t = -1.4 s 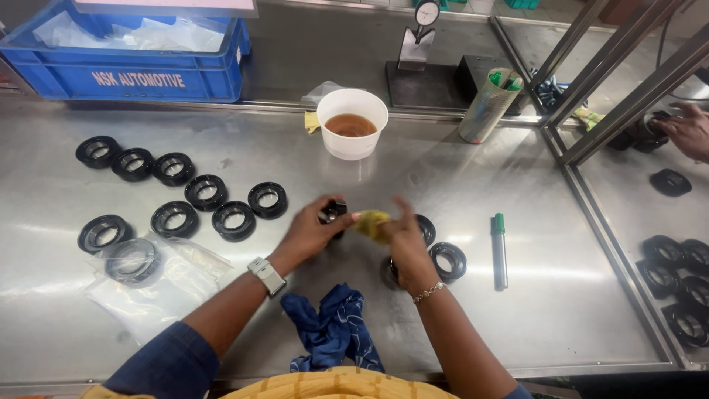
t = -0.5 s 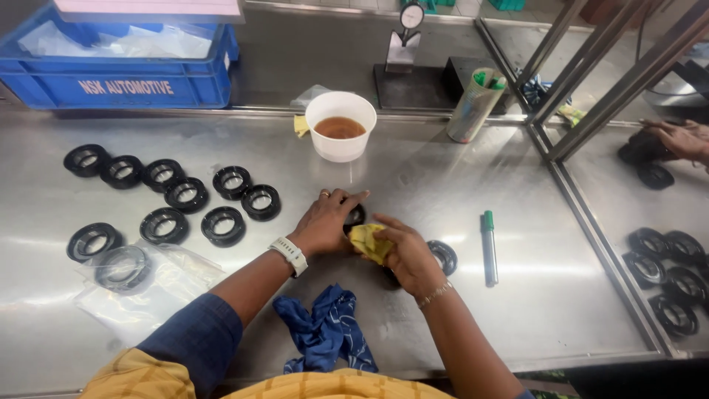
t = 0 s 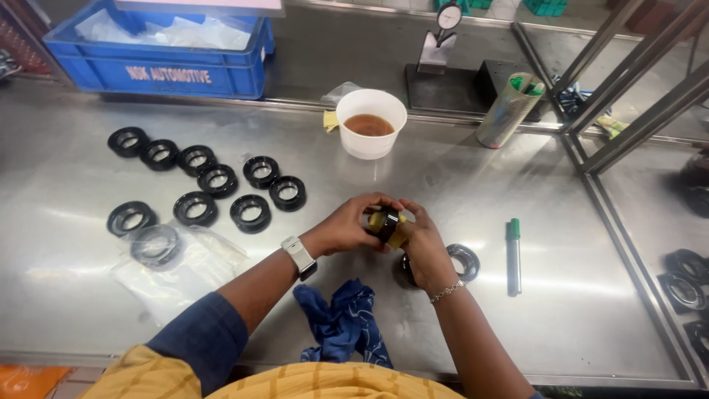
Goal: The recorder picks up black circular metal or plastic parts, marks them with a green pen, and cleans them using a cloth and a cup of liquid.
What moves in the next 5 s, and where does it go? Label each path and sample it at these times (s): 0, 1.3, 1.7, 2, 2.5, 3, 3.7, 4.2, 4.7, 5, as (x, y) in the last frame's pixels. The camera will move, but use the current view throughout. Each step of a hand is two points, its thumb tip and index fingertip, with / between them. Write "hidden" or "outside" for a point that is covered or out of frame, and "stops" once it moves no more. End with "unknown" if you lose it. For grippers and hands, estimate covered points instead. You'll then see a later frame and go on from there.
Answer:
yellow cloth: (393, 228) (403, 282) (433, 252) (406, 237) (408, 240) (426, 255) (424, 260) (401, 255) (384, 235) (388, 232)
black ring part: (384, 224) hidden (292, 146) stops
black ring part: (410, 269) (410, 269) (382, 226) (403, 241) (403, 238) (363, 217) (310, 172) stops
black ring part: (461, 264) (461, 264) (461, 264) (461, 264) (461, 264) (461, 264) (404, 245) (373, 235) (377, 240) (382, 234)
left hand: (385, 253)/(401, 211) (352, 221)/(349, 188) (398, 253)/(393, 217) (416, 261)/(417, 226) (415, 252)/(411, 216) (383, 234)/(369, 201) (390, 246)/(387, 218) (379, 259)/(385, 219) (391, 262)/(385, 222) (390, 252)/(374, 243)
right hand: (402, 225)/(405, 205) (419, 270)/(404, 262) (440, 242)/(443, 225) (420, 242)/(423, 218) (422, 238)/(418, 214) (433, 253)/(455, 231) (435, 256)/(434, 237) (410, 250)/(415, 231) (401, 236)/(397, 213) (402, 233)/(395, 210)

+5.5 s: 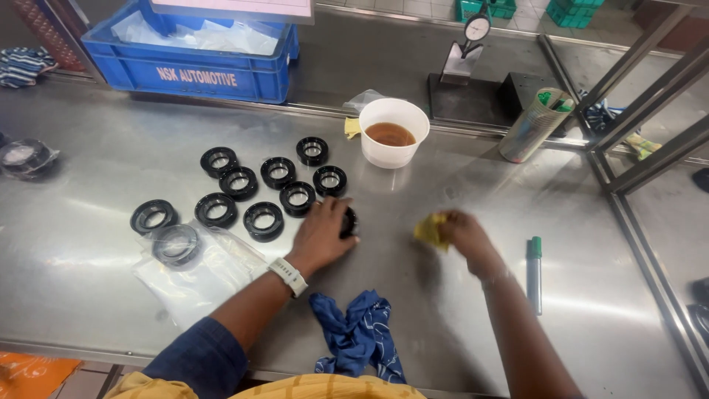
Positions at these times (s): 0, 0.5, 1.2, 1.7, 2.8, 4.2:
yellow cloth: (431, 231) (441, 158) stops
blue patterned cloth: (357, 336) (340, 344) (420, 232) (422, 260) (430, 301) (408, 261)
green marker pen: (534, 275) (534, 275) (534, 275) (534, 275) (534, 275) (409, 201)
green marker cap: (535, 247) (535, 247) (535, 247) (535, 247) (535, 247) (428, 182)
black ring part: (345, 222) (334, 214) (326, 210) stops
left hand: (361, 243)/(351, 199) (345, 233)/(339, 210) (388, 229)/(415, 222) (410, 242)/(425, 254) (434, 270)/(435, 280) (410, 255)/(399, 250)
right hand: (440, 226)/(435, 215) (352, 353)/(350, 327) (401, 260)/(411, 234) (477, 304)/(472, 292) (683, 319)/(693, 314) (703, 324)/(704, 319)

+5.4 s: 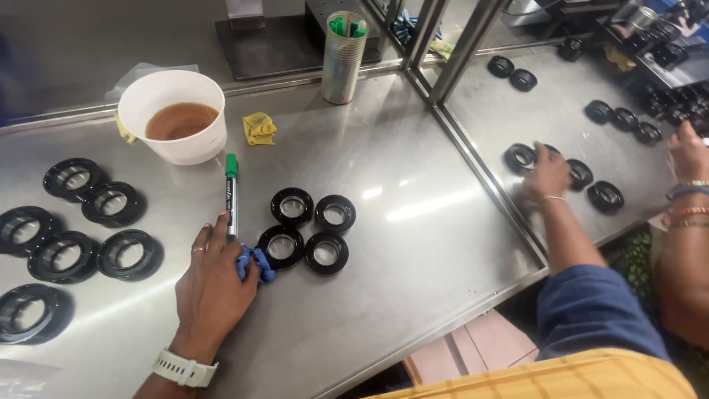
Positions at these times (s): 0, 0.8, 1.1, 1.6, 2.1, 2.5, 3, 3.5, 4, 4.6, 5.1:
blue patterned cloth: (254, 264) (252, 267) (250, 267) (251, 265) (252, 264) (254, 266) (255, 266) (250, 282) (165, 316) (192, 327) (177, 328)
green marker pen: (230, 196) (229, 198) (227, 199) (227, 197) (229, 197) (229, 199) (226, 199) (204, 224) (180, 238) (246, 223) (349, 57)
green marker cap: (230, 165) (226, 169) (223, 169) (225, 168) (230, 167) (227, 170) (222, 171) (171, 211) (154, 225) (218, 263) (188, 250)
black ring part: hidden (499, 156) (418, 177) (269, 181) stops
black ring part: hidden hidden hidden (357, 218) (357, 218) (357, 218) (357, 218) (307, 199) (286, 210) stops
black ring part: hidden (571, 175) (571, 175) (571, 175) (557, 171) (518, 177) (396, 191) (337, 218) (328, 227) stops
left hand: (253, 264)/(240, 255) (249, 268)/(239, 266) (247, 267)/(236, 264) (250, 266)/(240, 258) (252, 267)/(242, 256) (252, 268)/(241, 260) (251, 268)/(240, 261) (240, 283)/(229, 272) (168, 288)/(148, 264) (208, 288)/(203, 287) (169, 270)/(187, 290)
right hand: (522, 173)/(533, 143) (499, 167)/(507, 161) (422, 192)/(431, 179) (399, 199)/(402, 172) (549, 187)/(564, 172) (521, 186)/(527, 178) (400, 202)/(405, 190) (301, 221)/(318, 195) (196, 267)/(185, 246) (186, 250)/(204, 258) (300, 53)/(302, 72)

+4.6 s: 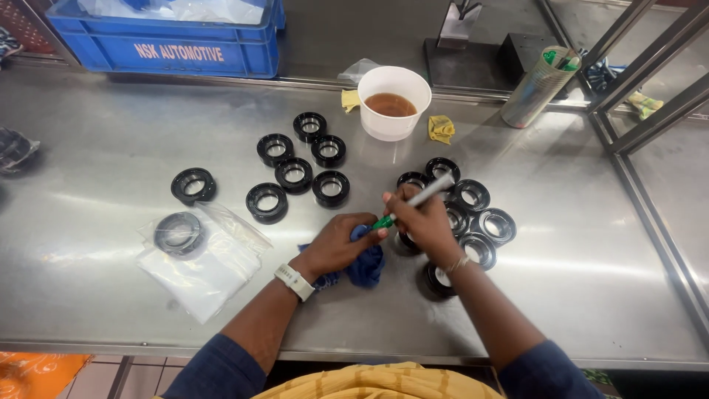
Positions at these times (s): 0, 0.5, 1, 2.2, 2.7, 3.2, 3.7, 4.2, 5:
blue patterned cloth: (361, 259) (353, 254) (356, 244) stops
green marker pen: (417, 199) (558, 87) (459, 137) (483, 165) (438, 153) (446, 149) (423, 195) (473, 183) (526, 188)
green marker cap: (383, 223) (367, 203) (367, 212) stops
left hand: (387, 234)/(375, 234) (367, 209)/(365, 231) (374, 219)/(360, 222) stops
right hand: (384, 199)/(390, 211) (529, 72)/(521, 88) (437, 146)/(452, 150) (462, 172)/(475, 176) (415, 163)/(426, 164) (419, 157)/(429, 158) (406, 208)/(414, 208) (448, 190)/(457, 191) (497, 189)/(507, 191)

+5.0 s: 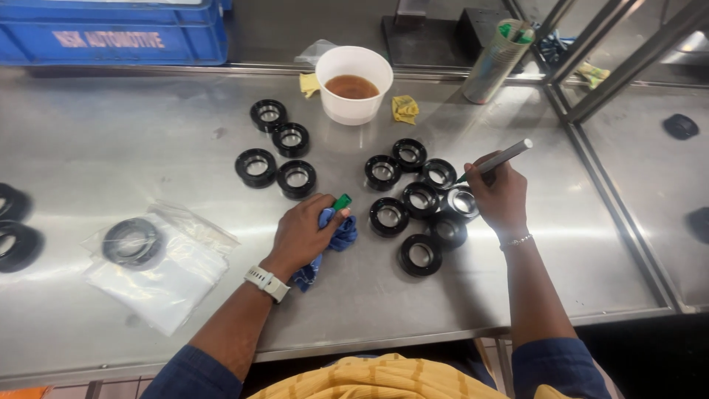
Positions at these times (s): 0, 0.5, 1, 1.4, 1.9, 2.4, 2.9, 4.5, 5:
blue patterned cloth: (335, 235) (335, 236) (335, 235) (335, 235) (334, 234) (341, 245) (343, 244) (314, 243) (314, 243)
green marker pen: (495, 161) (480, 173) (466, 198) (477, 194) (433, 219) (438, 193) (393, 209) (496, 179) (496, 179)
green marker cap: (341, 202) (341, 204) (342, 204) (341, 203) (341, 202) (354, 214) (357, 217) (478, 171) (478, 171)
left hand: (348, 210)/(336, 208) (350, 211)/(336, 213) (349, 210)/(335, 211) (349, 210)/(336, 213) (347, 210)/(335, 209) (359, 227)/(354, 213) (363, 229)/(359, 214) unknown
right hand: (468, 164)/(477, 166) (460, 178)/(469, 181) (440, 207)/(447, 206) (444, 199)/(453, 198) (412, 234)/(419, 231) (411, 196)/(414, 190) (370, 216)/(377, 207) (485, 130)/(486, 123) (532, 153)/(539, 129)

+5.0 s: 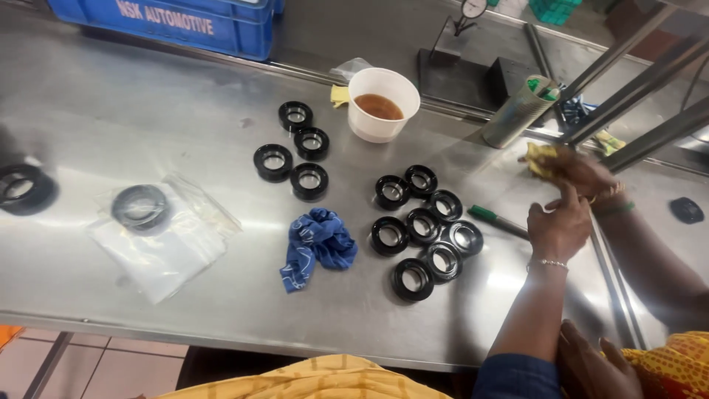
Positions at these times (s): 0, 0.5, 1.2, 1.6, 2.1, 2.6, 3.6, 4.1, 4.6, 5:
yellow cloth: (541, 158) (541, 158) (466, 82) (483, 106) (430, 75) (385, 110) (370, 112) (386, 106) (398, 149) (370, 203)
blue patterned cloth: (318, 245) (318, 245) (318, 245) (318, 245) (331, 240) (315, 296) (315, 325) stops
black ring part: (389, 235) (389, 235) (389, 235) (389, 235) (389, 235) (389, 235) (389, 235) (404, 247) (339, 193) (351, 202)
right hand: (540, 207)/(550, 186) (442, 127)/(470, 101) (472, 92)/(485, 62) (476, 119)/(471, 88) (427, 69)/(433, 64) (389, 107)/(383, 99) (367, 126)/(367, 113) (375, 110)/(381, 91) (406, 143)/(399, 127) (369, 195)/(370, 169)

